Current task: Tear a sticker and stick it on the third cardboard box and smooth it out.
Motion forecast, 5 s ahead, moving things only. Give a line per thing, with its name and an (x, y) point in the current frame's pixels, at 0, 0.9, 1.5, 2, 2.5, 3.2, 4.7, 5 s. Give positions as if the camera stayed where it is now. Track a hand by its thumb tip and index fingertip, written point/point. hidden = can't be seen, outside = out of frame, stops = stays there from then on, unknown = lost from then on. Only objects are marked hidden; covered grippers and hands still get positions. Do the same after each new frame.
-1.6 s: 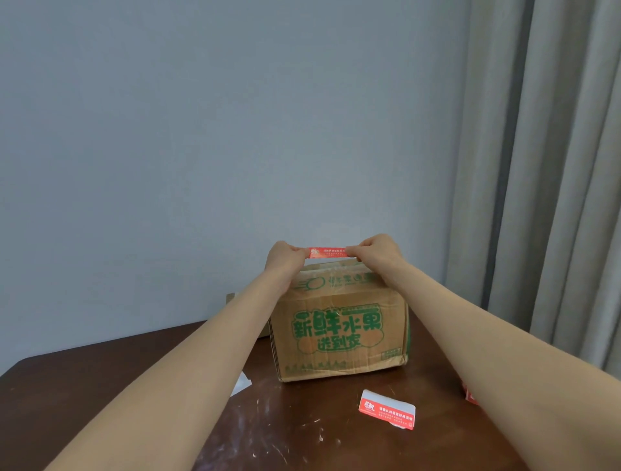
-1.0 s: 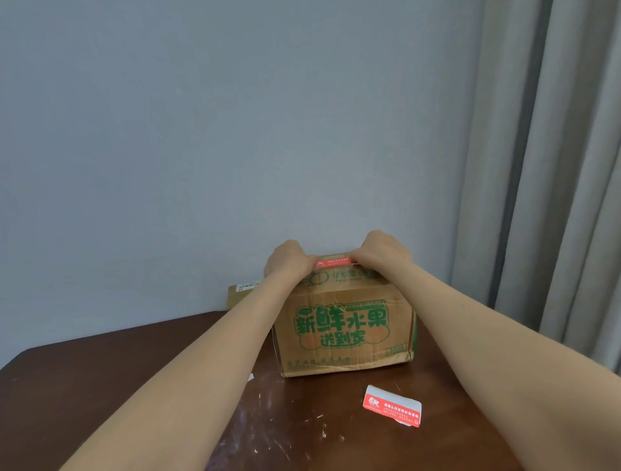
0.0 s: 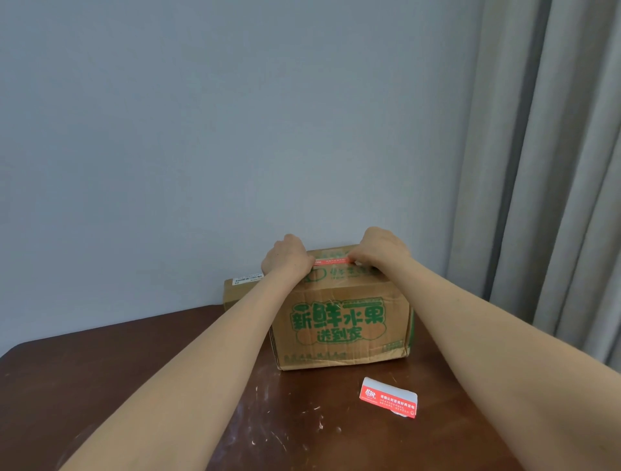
left hand: (306, 258)/(296, 257) (318, 258)/(313, 249) (322, 264)/(317, 248) (332, 265)/(332, 250) (330, 269)/(318, 256) (326, 265)/(330, 253) (332, 267)/(315, 254) (329, 267)/(307, 256)
right hand: (358, 258)/(362, 259) (343, 252)/(346, 250) (342, 256)/(339, 250) (343, 259)/(331, 252) (341, 261)/(342, 258) (335, 260)/(329, 256) (345, 259)/(352, 256) (345, 257)/(357, 257)

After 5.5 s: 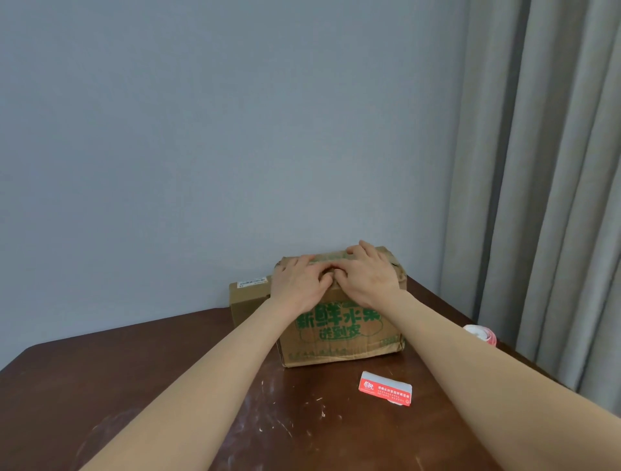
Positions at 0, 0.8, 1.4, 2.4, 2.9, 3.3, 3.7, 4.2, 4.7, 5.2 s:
large cardboard box with green print: (340, 309) (340, 309) (344, 306) (331, 295) (332, 288) (333, 304) (336, 309) (339, 307) (341, 315) (341, 315)
left hand: (329, 269)/(332, 259) (326, 271)/(313, 259) (290, 255)/(267, 252) (274, 278)/(271, 294) (258, 244)/(264, 265) (274, 273)/(272, 273) (278, 277)/(280, 279) (284, 269)/(278, 272) (313, 287)/(314, 269) (347, 337)/(352, 323)
right hand: (337, 265)/(330, 261) (340, 265)/(347, 261) (352, 248)/(389, 229) (370, 279)/(379, 269) (368, 240)/(380, 247) (384, 264)/(389, 243) (383, 265)/(380, 247) (374, 257)/(372, 255) (380, 280)/(388, 277) (410, 299)/(410, 279)

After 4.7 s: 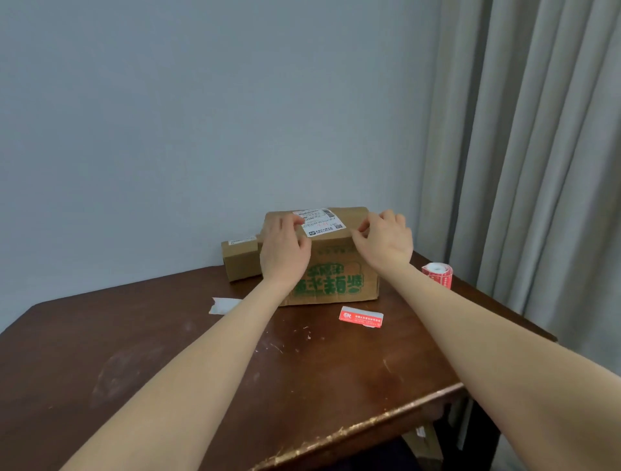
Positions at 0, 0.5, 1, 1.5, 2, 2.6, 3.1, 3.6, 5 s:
red sticker: (361, 320) (361, 320) (360, 321) (357, 308) (338, 303) (337, 297) (345, 301) (351, 300) (330, 280)
white sticker backing paper: (362, 313) (362, 313) (357, 314) (354, 297) (348, 304) (343, 301) (347, 302) (352, 300) (363, 311)
left hand: (299, 232)/(299, 218) (329, 276)/(333, 265) (343, 313)/(333, 292) (343, 303)/(343, 300) (332, 287)/(333, 287) (344, 278)/(343, 280) (347, 276)/(347, 280) (350, 277)/(352, 281) (312, 260)/(320, 266)
right hand: (357, 225)/(364, 224) (383, 242)/(383, 226) (355, 316)/(361, 304) (347, 304)/(354, 300) (348, 285)/(346, 287) (349, 286)/(346, 285) (353, 288)/(350, 286) (351, 289)/(349, 284) (377, 314)/(375, 312)

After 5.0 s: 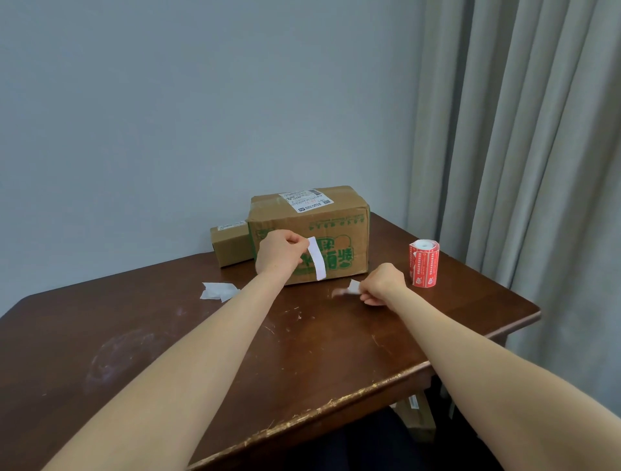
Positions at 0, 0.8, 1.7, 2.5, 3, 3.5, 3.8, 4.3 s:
red sticker: (317, 258) (317, 201) (302, 149) (301, 176) (297, 194) (310, 159) (311, 162) (306, 163)
white sticker backing paper: (351, 288) (343, 304) stops
left hand: (299, 239)/(307, 245) (311, 184)/(309, 192) (289, 160)/(287, 172) (300, 181)/(298, 187) (300, 199)/(289, 203) (279, 153)/(276, 155) (285, 161)/(281, 169) (274, 152)/(273, 158)
right hand: (366, 291)/(364, 289) (316, 180)/(315, 192) (321, 158)/(322, 161) (318, 152)/(326, 157) (308, 173)/(310, 179) (326, 151)/(327, 160) (326, 160)/(333, 165) (321, 158)/(327, 162)

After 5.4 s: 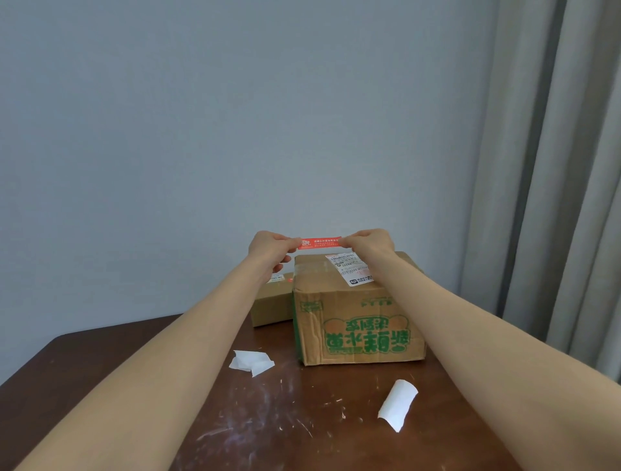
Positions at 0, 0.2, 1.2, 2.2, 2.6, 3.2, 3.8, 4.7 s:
red sticker: (320, 243) (317, 246) (312, 260) (400, 247) (389, 252) (392, 260) stops
left hand: (300, 238)/(294, 242) (297, 241)/(293, 245) (296, 260)/(290, 265) (382, 245)/(381, 251) (372, 250)/(368, 255) (373, 252)/(365, 258) stops
right hand: (338, 239)/(343, 241) (338, 242)/(338, 246) (334, 255)/(338, 258) (414, 246)/(421, 253) (406, 251)/(411, 257) (406, 259)/(412, 264) (406, 260)/(411, 266) (400, 258)/(409, 265)

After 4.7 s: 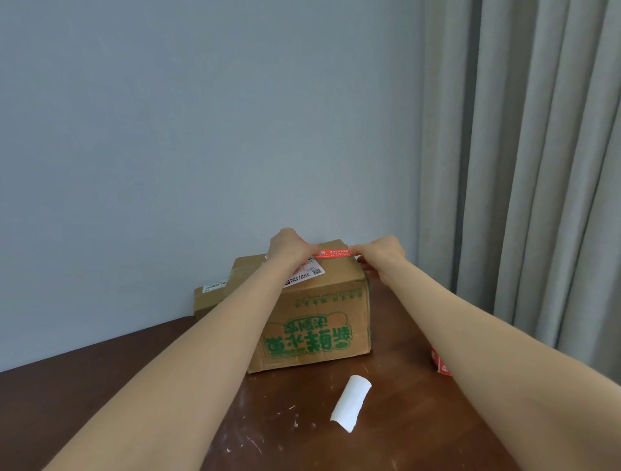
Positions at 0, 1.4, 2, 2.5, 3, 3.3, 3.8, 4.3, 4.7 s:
left hand: (317, 248)/(309, 254) (319, 252)/(310, 257) (319, 251)/(312, 260) (291, 250)/(306, 248) (302, 247)/(312, 243) (322, 262)/(322, 248) (334, 262)/(333, 249) (335, 262)/(321, 248) (336, 263)/(317, 252)
right hand: (347, 250)/(356, 256) (367, 256)/(352, 255) (333, 246)/(321, 248) (325, 251)/(308, 252) (362, 243)/(350, 237) (342, 257)/(335, 249) (340, 257)/(332, 250) (342, 258)/(351, 259) (343, 257)/(355, 262)

